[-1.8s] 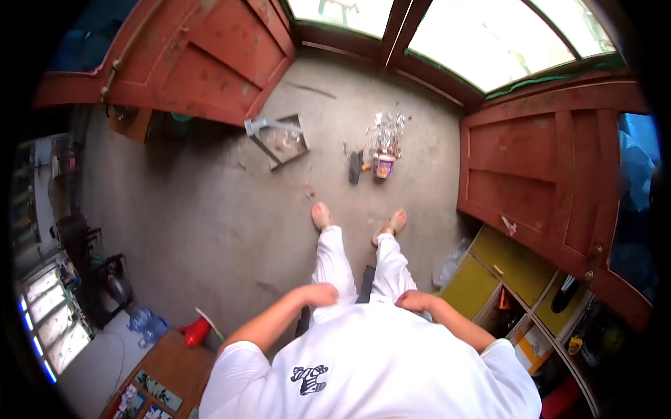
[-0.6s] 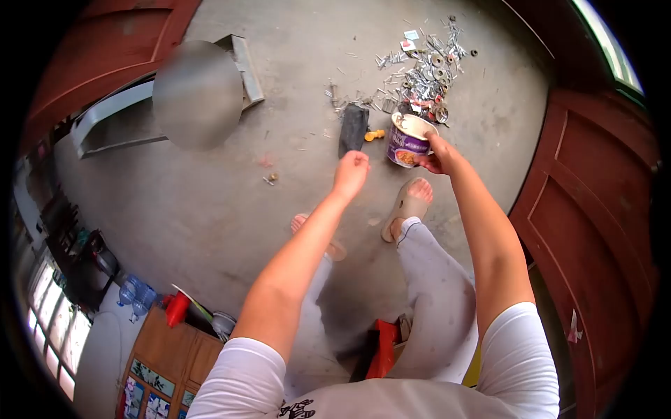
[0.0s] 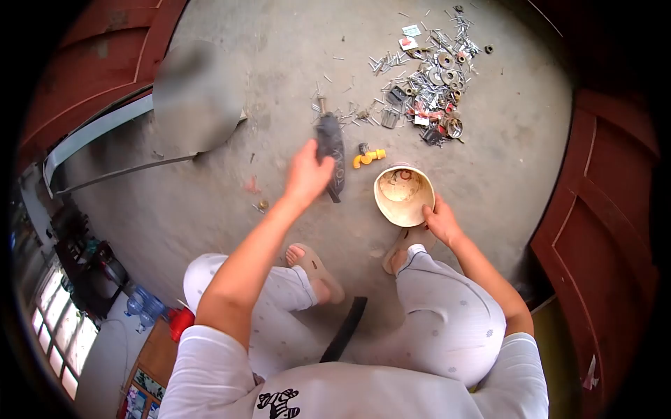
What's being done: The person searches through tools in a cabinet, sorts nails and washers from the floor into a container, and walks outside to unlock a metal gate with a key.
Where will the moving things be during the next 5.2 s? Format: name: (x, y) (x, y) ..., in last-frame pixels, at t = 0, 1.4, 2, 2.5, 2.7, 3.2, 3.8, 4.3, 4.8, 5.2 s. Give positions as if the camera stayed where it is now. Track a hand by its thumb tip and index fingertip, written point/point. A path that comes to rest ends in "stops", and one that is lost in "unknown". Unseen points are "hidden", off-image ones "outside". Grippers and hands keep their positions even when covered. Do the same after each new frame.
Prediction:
black tool pouch: (330, 154) (287, 126) stops
yellow plastic faucet: (368, 157) (368, 157) (368, 157) (368, 157) (368, 157) (368, 157) (368, 157) (368, 157) (400, 145) (405, 137)
pile of nails and washers: (432, 84) (432, 84) (425, 86) (416, 85) stops
handful of washers and metal parts: hidden hidden hidden (408, 102) (405, 100) (434, 149) (409, 204) (403, 202) stops
left hand: (329, 157)/(320, 152) (381, 122)/(358, 100) (418, 127)/(381, 87) (417, 113)/(397, 81) (415, 114)/(397, 83) (433, 173)/(422, 127) (409, 222)/(403, 195) (362, 162)/(324, 129) (398, 158)/(378, 124) (402, 149)/(386, 115)
right hand: (423, 204)/(426, 194) (456, 88)/(469, 80) (441, 86)/(450, 80) (410, 99)/(419, 90) (409, 95)/(414, 92) (434, 150)/(436, 136) (407, 217)/(408, 198) (427, 171)/(449, 135) (421, 147)/(429, 122) (421, 133)/(425, 106)

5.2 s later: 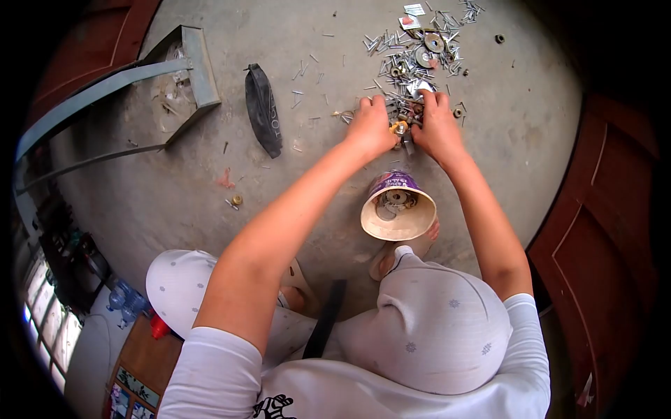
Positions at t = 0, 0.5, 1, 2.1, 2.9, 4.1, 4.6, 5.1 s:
black tool pouch: (263, 110) (263, 110) (263, 110) (247, 80) (240, 77) stops
yellow plastic faucet: (398, 128) (404, 128) (391, 155) (382, 215) stops
pile of nails and washers: (416, 61) (416, 61) (416, 61) (416, 61) (415, 63) (409, 82) (407, 81) (418, 78)
left hand: (395, 141)/(378, 101) (397, 136)/(385, 106) (406, 139)/(404, 120) (251, 103)/(232, 91) (302, 86)/(289, 75) (362, 71)/(360, 63) (377, 86)/(377, 81) (405, 90)/(407, 88)
right hand: (419, 123)/(424, 93) (415, 137)/(417, 104) (416, 134)/(415, 112) (443, 164)/(440, 152) (456, 6)/outside (442, 64)/(442, 63) (424, 80)/(426, 74) (428, 92)/(429, 85)

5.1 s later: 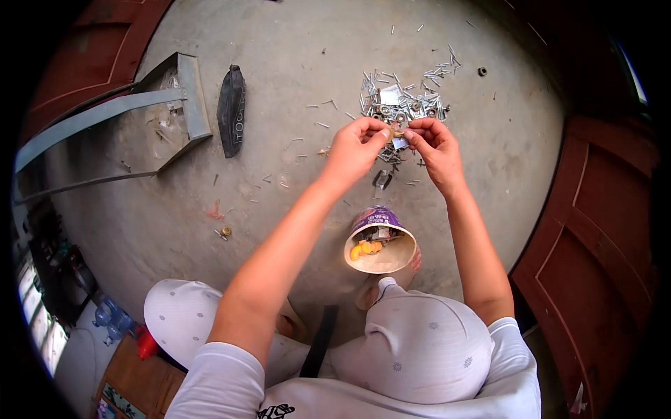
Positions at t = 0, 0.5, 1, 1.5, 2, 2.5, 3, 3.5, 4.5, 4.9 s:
brass key: (396, 133) (391, 137) (397, 145) (379, 228) hidden hidden hidden hidden hidden hidden
left hand: (387, 132)/(390, 129) (381, 133)/(386, 135) (389, 144)/(398, 150) (275, 180)/(287, 183) outside unknown
right hand: (410, 132)/(411, 126) (405, 135)/(399, 129) (408, 143)/(394, 141) (388, 222)/(376, 224) unknown

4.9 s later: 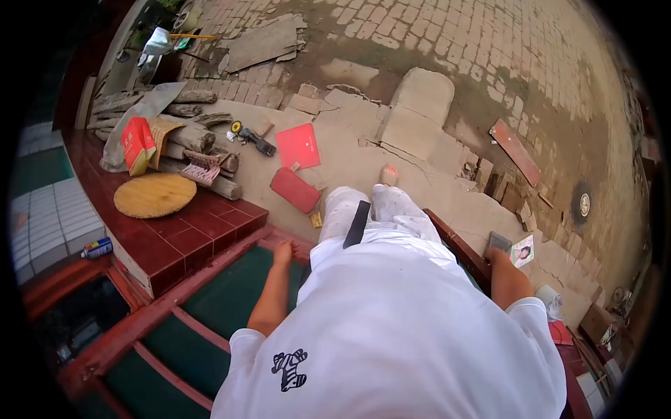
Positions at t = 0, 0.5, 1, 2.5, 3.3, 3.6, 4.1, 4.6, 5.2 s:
brass key: hidden hidden hidden (603, 129) (630, 148) (626, 169) (635, 209) (638, 238) (634, 273)
red-framed green screen door: (189, 335) (199, 377) outside hidden hidden hidden hidden hidden hidden
red-framed green screen door: (461, 257) (404, 386) (371, 376) hidden hidden hidden hidden hidden hidden
left hand: (291, 239)/(294, 241) (284, 118)/(285, 121) (404, 97)/(402, 100) (488, 56)/(486, 58) (606, 93)/(604, 93) (596, 80)/(594, 80) (649, 176)/(648, 176) (635, 179)/(635, 178) (641, 255)/(640, 254)
right hand: (485, 255)/(485, 259) (416, 283)/(416, 288) (356, 323)/(358, 329) (604, 131)/(602, 129) (630, 149)/(629, 148) (626, 170)/(626, 169) (619, 190)/(619, 189) (639, 238)/(638, 238) (620, 262)/(620, 261)

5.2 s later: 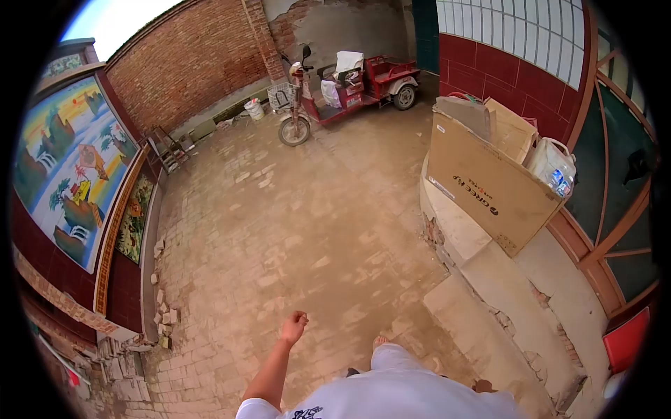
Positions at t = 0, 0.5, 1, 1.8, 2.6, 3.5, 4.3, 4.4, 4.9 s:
brass key: (408, 285) (362, 150) hidden hidden (447, 59) (468, 52) stops
left hand: (304, 315)/(305, 314) (294, 252)/(295, 255) (350, 99)/(350, 102) (388, 70)/(388, 72) (423, 62)/(422, 62) (436, 55)/(436, 55) (457, 40)/(458, 43) stops
right hand: (478, 376)/(474, 379) (364, 148)/(364, 150) (402, 105)/(402, 106) (436, 77)/(436, 78) (448, 59)/(448, 59) (468, 52)/(468, 53) (472, 48)/(472, 48) stops

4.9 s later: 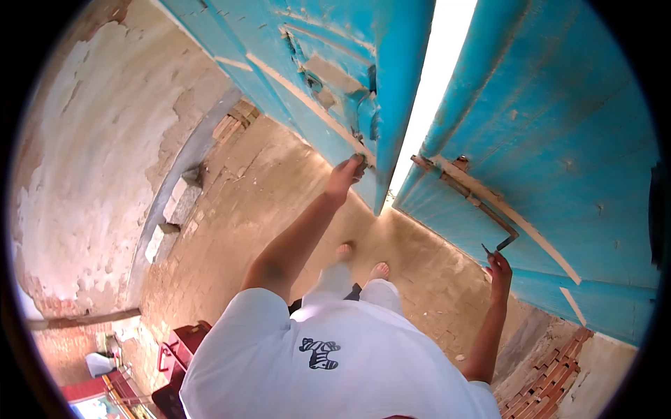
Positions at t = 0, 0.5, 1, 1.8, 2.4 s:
brass key: (486, 250) (324, 221) (175, 198) (161, 199) (163, 201)
teal metal gate leaf: (330, 94) (221, 132) (158, 196) (151, 209) (155, 162)
left hand: (357, 158)/(363, 166) (255, 216)/(264, 219) (159, 248)/(160, 234) (148, 248)/(149, 236) (141, 249)/(145, 231)
right hand: (491, 259)/(493, 254) (334, 228)/(333, 230) (181, 198)/(184, 200) (168, 202)/(168, 199) (163, 206)/(170, 203)

